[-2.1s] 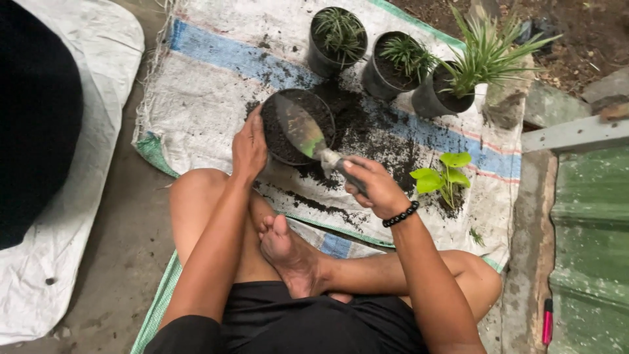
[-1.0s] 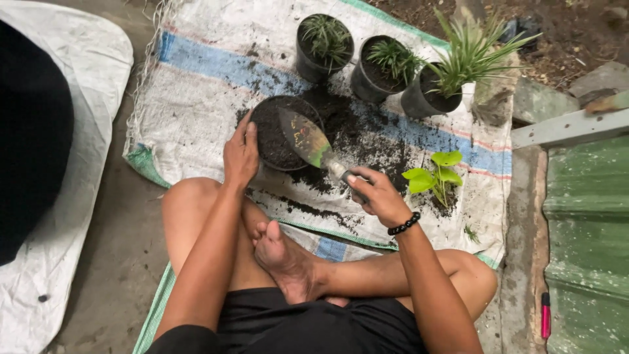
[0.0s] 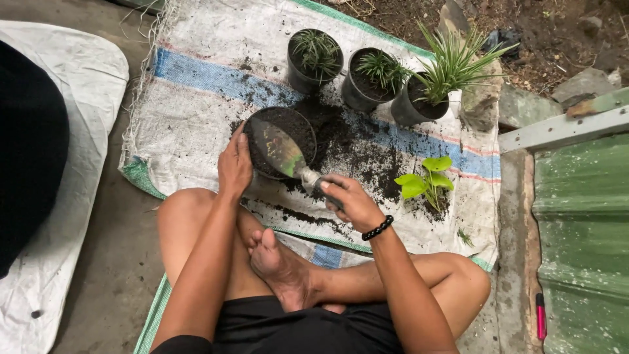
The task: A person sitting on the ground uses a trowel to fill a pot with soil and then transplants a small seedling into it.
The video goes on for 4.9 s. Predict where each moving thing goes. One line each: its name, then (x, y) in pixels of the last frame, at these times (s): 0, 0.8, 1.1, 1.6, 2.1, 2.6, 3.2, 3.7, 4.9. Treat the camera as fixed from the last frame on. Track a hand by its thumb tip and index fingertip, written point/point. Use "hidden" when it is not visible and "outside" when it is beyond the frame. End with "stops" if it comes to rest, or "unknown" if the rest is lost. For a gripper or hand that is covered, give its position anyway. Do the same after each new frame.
garden trowel with dark handle: (295, 167) (356, 154) (389, 167) (398, 161) stops
large black pot of soil: (279, 143) (279, 144) (278, 144) (302, 140) (349, 164) (361, 167) stops
left hand: (241, 137)/(246, 123) (243, 138)/(243, 127) (243, 140)/(245, 137) (263, 131)/(273, 140) (323, 148)/(321, 148) (333, 197)/(357, 161) (331, 198)/(346, 172) (330, 205)/(345, 172) (340, 160)/(342, 135)
right hand: (324, 182)/(316, 178) (380, 178)/(372, 172) (401, 182)/(397, 182) (425, 182)/(433, 181) (384, 173)/(380, 175) (356, 200)/(365, 165) (352, 202)/(357, 175) (368, 206)/(360, 175) (354, 171)/(367, 145)

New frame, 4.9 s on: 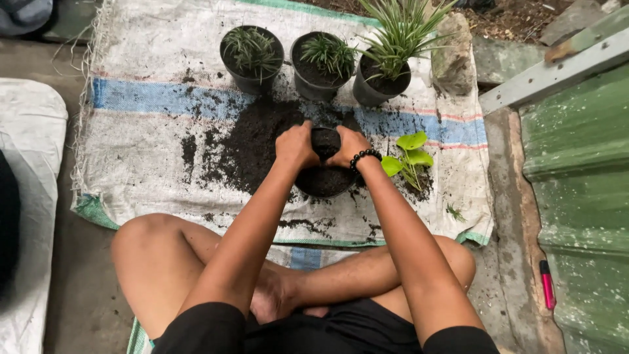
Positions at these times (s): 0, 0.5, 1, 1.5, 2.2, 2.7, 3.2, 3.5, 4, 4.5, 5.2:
broad-leaved lime green seedling: (409, 158) (409, 158) (409, 158) (409, 158) (409, 158) (409, 158) (409, 158) (409, 158) (418, 154) (423, 145) (338, 151)
left hand: (310, 156)/(309, 130) (315, 157)/(313, 122) (312, 182)/(322, 164) (313, 173)/(314, 171) (300, 182)/(306, 176) (319, 168)/(306, 119) (316, 161)/(311, 131) (271, 135)/(264, 141) (280, 167)/(266, 152) (283, 164)/(276, 153) (322, 163)/(325, 139)
right hand: (328, 164)/(338, 134) (330, 157)/(332, 131) (341, 193)/(331, 169) (337, 182)/(331, 172) (341, 186)/(331, 175) (328, 165)/(339, 122) (329, 163)/(336, 129) (429, 184)/(434, 181) (416, 171)/(421, 167) (386, 134)/(399, 138) (322, 158)/(336, 152)

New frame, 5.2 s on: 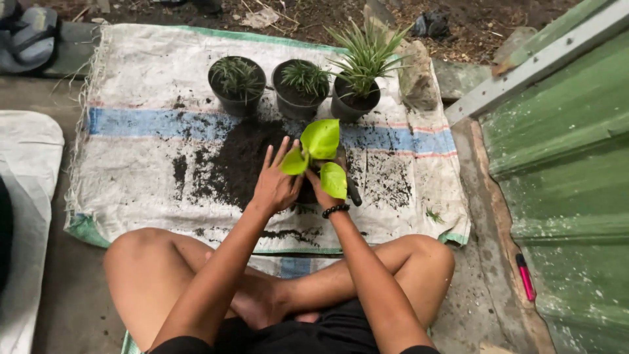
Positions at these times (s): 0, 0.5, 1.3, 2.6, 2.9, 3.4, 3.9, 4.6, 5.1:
broad-leaved lime green seedling: (314, 157) (316, 148) (318, 154) (318, 158) (322, 159) (316, 152) (312, 144) (312, 141) (313, 138)
left hand: (303, 173)/(304, 151) (302, 164)/(304, 147) (307, 175)/(301, 166) (296, 147)/(290, 142) (303, 142)/(297, 139) (314, 181)/(305, 127) (324, 165)/(308, 122) (309, 159)/(307, 127) (310, 155)/(305, 123)
right hand: (303, 169)/(316, 164) (310, 161)/(316, 150) (317, 165)/(324, 154) (304, 172)/(327, 143) (305, 177)/(328, 148) (304, 174)/(318, 145) (305, 183)/(311, 155) (313, 180)/(321, 166) (314, 170)/(311, 157)

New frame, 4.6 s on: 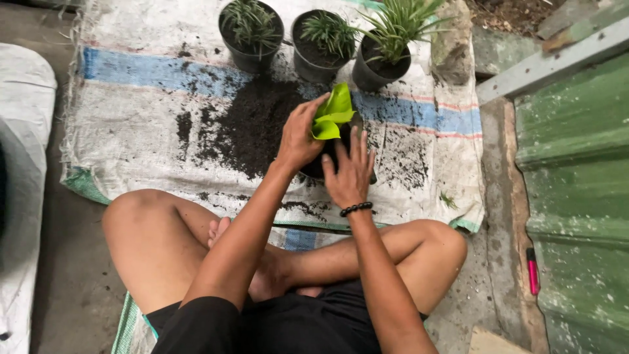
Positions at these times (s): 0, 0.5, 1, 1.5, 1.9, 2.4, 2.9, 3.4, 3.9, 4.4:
broad-leaved lime green seedling: (333, 114) (334, 111) (336, 111) (339, 112) (340, 114) (340, 115) (340, 117) (345, 114) (343, 117) (345, 120)
right hand: (326, 156)/(335, 140) (327, 144)/(326, 129) (339, 180)/(333, 164) (311, 188)/(311, 180) (301, 189)/(300, 179) (301, 183)/(302, 177) (280, 183)/(282, 167) (295, 177)/(298, 161) (304, 171)/(306, 156) (339, 185)/(341, 171)

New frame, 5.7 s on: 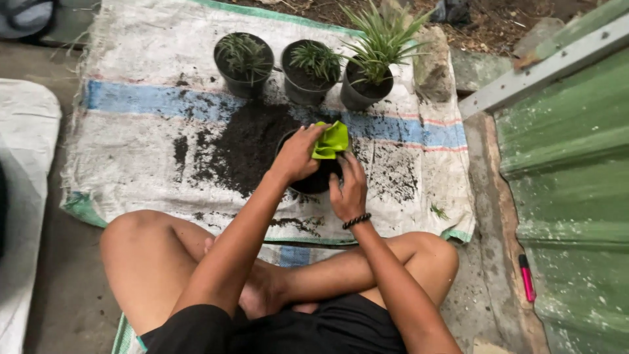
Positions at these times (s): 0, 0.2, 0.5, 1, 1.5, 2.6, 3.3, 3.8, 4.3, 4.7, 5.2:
left hand: (314, 156)/(327, 125) (314, 155)/(324, 127) (314, 156)/(324, 131) (318, 171)/(302, 116) (314, 176)/(299, 140) (310, 171)/(305, 139) (299, 166)/(306, 143) (305, 169)/(314, 140) (304, 172)/(313, 140) (300, 177)/(297, 152) (308, 185)/(296, 151)
right hand: (334, 173)/(336, 158) (327, 160)/(327, 148) (329, 151)/(323, 137) (322, 169)/(317, 152) (320, 173)/(325, 151) (318, 162)/(324, 145) (309, 183)/(308, 170) (328, 162)/(326, 143) (337, 166)/(327, 152) (315, 196)/(315, 176) (325, 179)/(333, 165)

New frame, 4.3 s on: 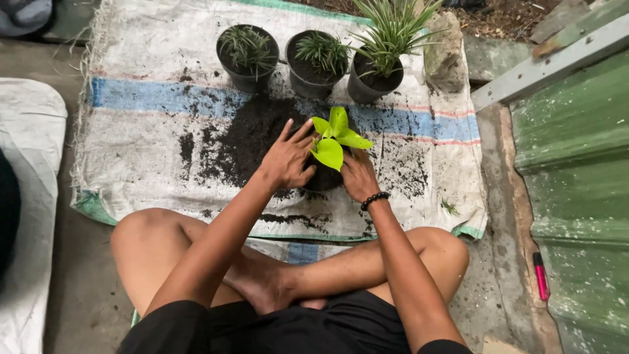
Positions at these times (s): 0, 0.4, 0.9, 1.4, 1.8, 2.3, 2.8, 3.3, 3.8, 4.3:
large black pot of soil: (320, 164) (320, 164) (320, 164) (320, 164) (319, 159) (219, 94) (171, 50) (178, 53) stops
broad-leaved lime green seedling: (334, 138) (334, 138) (334, 138) (334, 138) (339, 137) (236, 64) (186, 22) stops
small black plastic pot: (248, 61) (248, 61) (248, 61) (248, 61) (248, 61) (248, 61) (248, 61) (249, 58) (265, 84) (265, 153)
small variegated grass tuft: (246, 47) (246, 47) (246, 47) (246, 47) (246, 47) (246, 47) (246, 47) (253, 51) (268, 77) (266, 142)
left hand: (311, 169)/(321, 136) (307, 174)/(304, 148) (315, 182)/(303, 148) (314, 182)/(311, 145) (287, 158)/(287, 142) (172, 138)/(180, 126) (201, 135)/(208, 153) (218, 143)/(219, 150) (222, 138)/(222, 132) (249, 159)/(242, 143)
right hand: (344, 163)/(335, 148) (322, 194)/(322, 174) (332, 177)/(341, 162) (329, 174)/(331, 161) (348, 173)/(344, 166) (261, 120)/(262, 109) (193, 75)/(204, 75) (270, 74)/(281, 77) (292, 106)/(292, 99) (298, 166)/(291, 156)

